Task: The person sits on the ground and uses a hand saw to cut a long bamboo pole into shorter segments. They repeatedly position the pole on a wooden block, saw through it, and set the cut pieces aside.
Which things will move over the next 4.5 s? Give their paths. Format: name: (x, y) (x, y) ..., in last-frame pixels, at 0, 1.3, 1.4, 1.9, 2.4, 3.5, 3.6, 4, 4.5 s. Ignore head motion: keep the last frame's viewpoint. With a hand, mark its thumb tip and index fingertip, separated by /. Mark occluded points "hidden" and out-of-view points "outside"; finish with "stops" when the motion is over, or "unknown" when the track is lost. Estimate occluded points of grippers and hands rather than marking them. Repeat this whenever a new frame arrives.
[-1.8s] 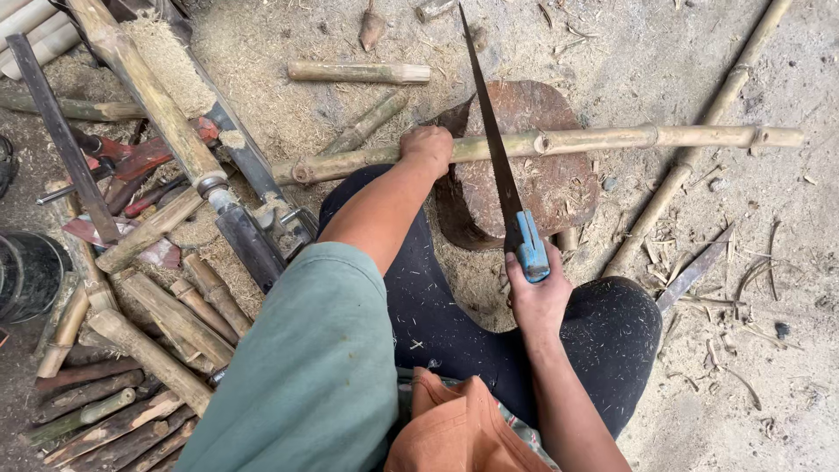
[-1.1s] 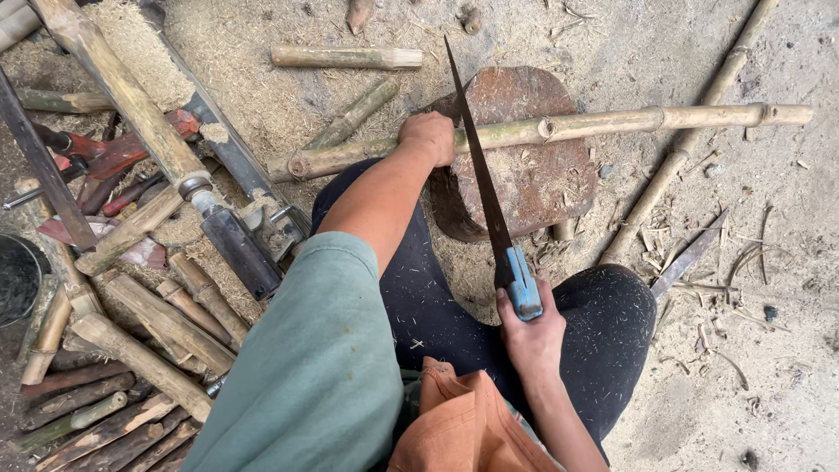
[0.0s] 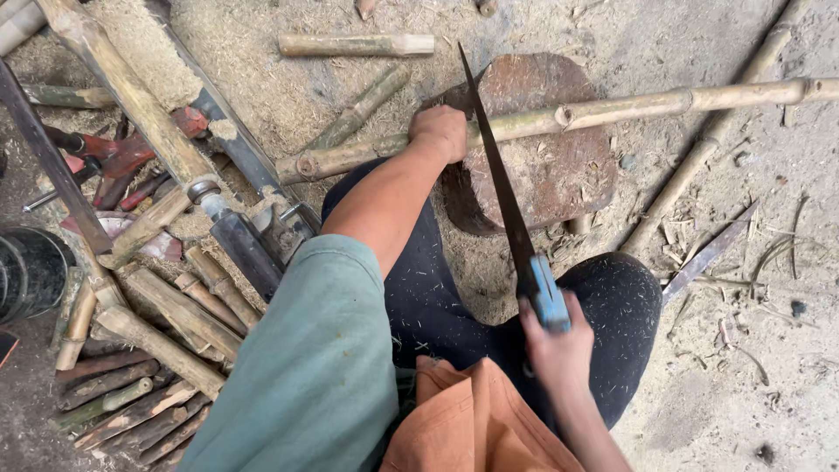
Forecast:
hand saw with blue handle: (514, 223) (525, 255) (528, 268) (527, 273) (528, 267) (519, 237) (498, 154) (531, 255) (535, 279)
right hand: (520, 295)/(534, 290) (536, 329)/(547, 330) (540, 351)/(553, 345) (541, 360)/(555, 359) (543, 360)/(554, 354) (529, 308)/(542, 306) (514, 241)/(529, 241) (543, 327)/(555, 323) (543, 346)/(554, 343)

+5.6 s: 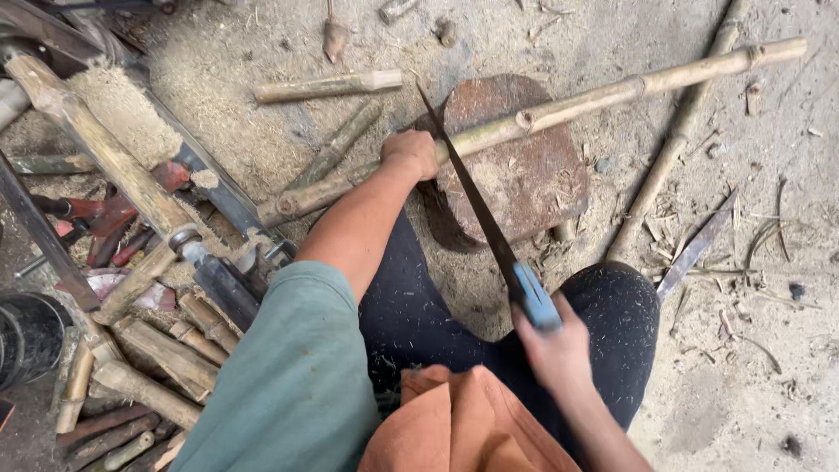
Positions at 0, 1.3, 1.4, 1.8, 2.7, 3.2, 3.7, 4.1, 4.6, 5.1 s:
hand saw with blue handle: (493, 233) (473, 199) (507, 274) (465, 177) (460, 175) (484, 228) (493, 246) (513, 289) (504, 277) (491, 260)
right hand: (513, 307)/(529, 297) (497, 290)/(511, 277) (523, 354)/(536, 347) (492, 272)/(509, 264) (486, 248)/(502, 240) (504, 293)/(516, 286) (515, 314)/(532, 308) (531, 367)/(546, 358) (524, 344)/(538, 335) (516, 335)/(530, 317)

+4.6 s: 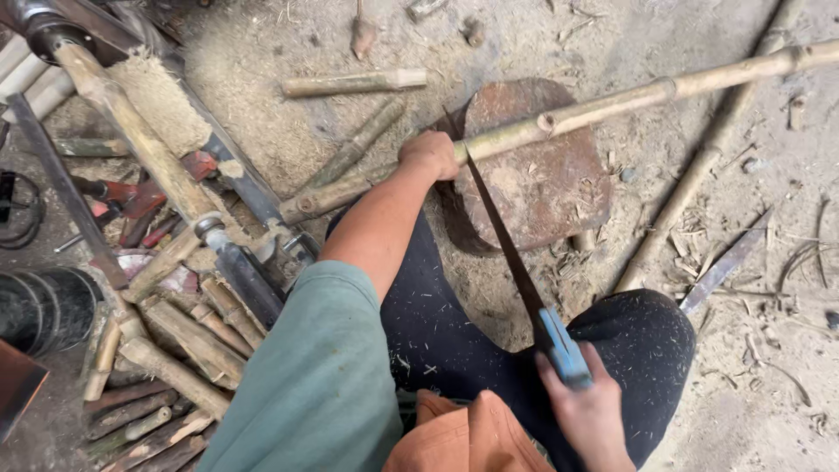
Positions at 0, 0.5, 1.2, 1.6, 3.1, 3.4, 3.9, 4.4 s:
hand saw with blue handle: (522, 278) (510, 260) (524, 299) (520, 295) (488, 205) (512, 268) (530, 307) (520, 274)
long bamboo pole: (557, 121) (557, 128) (555, 123) (554, 139) (555, 109) (550, 118) (549, 119) (631, 76)
left hand: (455, 174)/(440, 160) (448, 167)/(442, 157) (451, 176)/(440, 162) (446, 183)/(440, 172) (438, 169)/(434, 158) (439, 173)/(433, 160) (438, 171)/(434, 159) (434, 165)/(432, 155)
right hand: (537, 348)/(553, 340) (530, 338)/(546, 321) (539, 373)/(554, 364) (533, 363)/(550, 352) (509, 292)/(536, 276) (524, 336)/(544, 326) (542, 373)/(561, 362) (537, 351)/(551, 343)

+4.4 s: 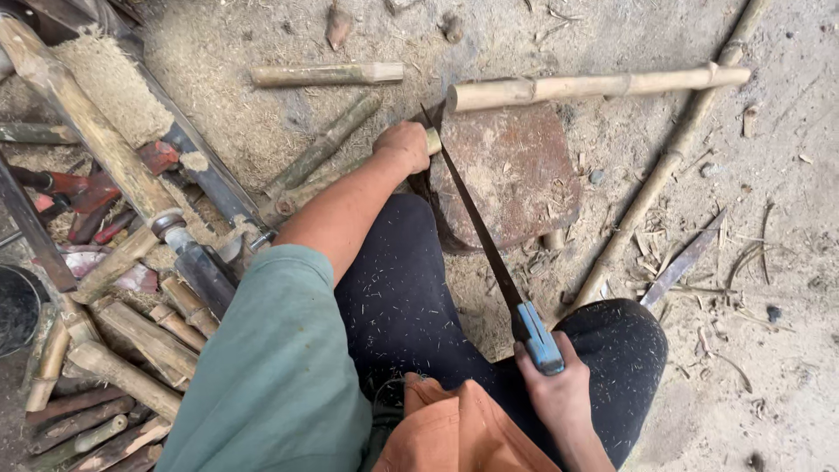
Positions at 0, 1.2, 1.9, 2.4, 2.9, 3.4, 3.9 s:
hand saw with blue handle: (501, 273) (606, 165) (566, 198) (573, 210) (572, 163) (507, 162) (495, 157)
long bamboo pole: (600, 87) (600, 87) (600, 87) (480, 90) (532, 103) (528, 149) (510, 138)
short bamboo segment: (343, 177) (394, 67) (448, 79) (434, 107) (351, 140) (356, 164) (306, 97)
left hand: (417, 168)/(415, 158) (464, 57)/outside (491, 87)/(489, 24) (418, 124)/(432, 72) (331, 165)/(352, 89) (359, 188)/(363, 115) (341, 109)/(325, 55)
right hand: (517, 347)/(532, 340) (599, 204)/(597, 207) (561, 247)/(564, 254) (566, 258)/(572, 266) (556, 240)/(573, 234) (509, 236)/(521, 235) (503, 229)/(516, 227)

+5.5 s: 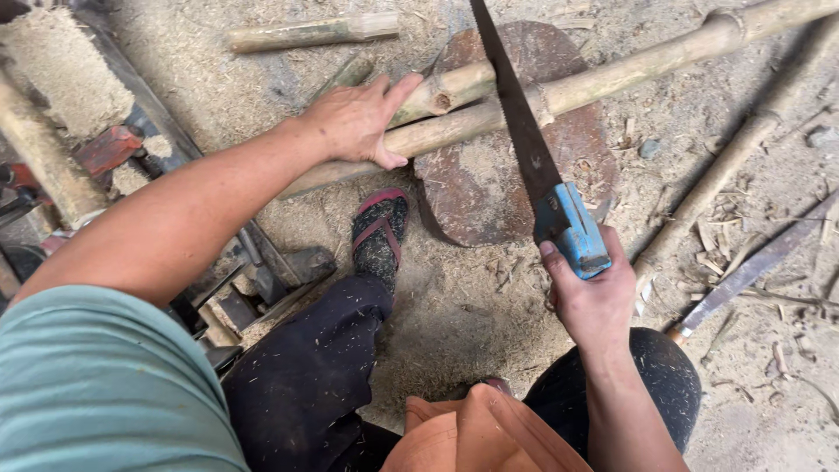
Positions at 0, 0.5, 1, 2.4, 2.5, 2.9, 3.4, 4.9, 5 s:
hand saw with blue handle: (531, 147) (532, 144) (535, 151) (464, 183) (468, 195) (461, 199) (459, 172) (455, 151) (470, 237)
long bamboo pole: (570, 93) (565, 86) (563, 88) (461, 111) (461, 118) (478, 112) (463, 112) (474, 100) (471, 107)
short bamboo segment: (393, 108) (387, 103) (318, 105) (300, 130) stops
left hand: (403, 178)/(413, 72) (392, 177)/(407, 73) (340, 144)/(341, 61) (413, 151)/(419, 129) (419, 148)/(424, 129) (430, 129)/(434, 120) (430, 125)/(432, 117) (436, 122)/(429, 122) (436, 123)/(427, 128)
right hand: (543, 246)/(564, 236) (545, 245)/(565, 237) (546, 249)/(567, 238) (490, 282)/(517, 266) (487, 291)/(517, 273) (475, 301)/(507, 281) (468, 278)/(499, 265) (464, 265)/(493, 258) (475, 342)/(503, 330)

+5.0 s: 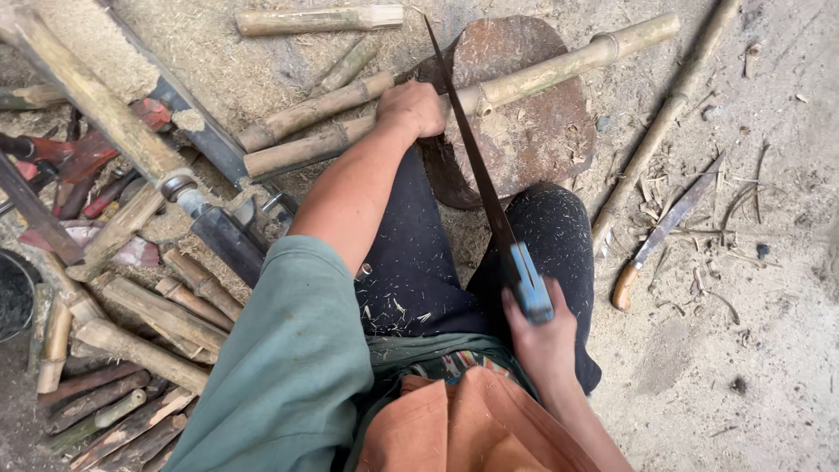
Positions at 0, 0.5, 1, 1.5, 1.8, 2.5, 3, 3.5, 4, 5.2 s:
hand saw with blue handle: (490, 203) (494, 220) (494, 213) (493, 208) (464, 125) (494, 212) (491, 214) (492, 219) (486, 192) (511, 250)
long bamboo pole: (469, 100) (463, 104) (461, 106) (466, 108) (463, 111) (465, 106) (465, 104) (460, 107) (468, 101) (471, 119)
left hand: (434, 113)/(422, 117) (432, 119)/(424, 122) (435, 121)/(425, 126) (438, 123)/(426, 126) (439, 123)/(421, 125) (434, 123)/(423, 120) (430, 124)/(420, 122) (430, 125)/(419, 121) (432, 117)/(420, 115) (439, 146)/(430, 143)
right hand: (504, 285)/(521, 275) (510, 295)/(529, 279) (513, 299)/(530, 284) (510, 290)/(527, 280) (482, 213)/(500, 212) (511, 290)/(527, 278) (509, 291)/(525, 283) (513, 298)/(529, 292) (504, 270)/(521, 261) (522, 315)/(545, 299)

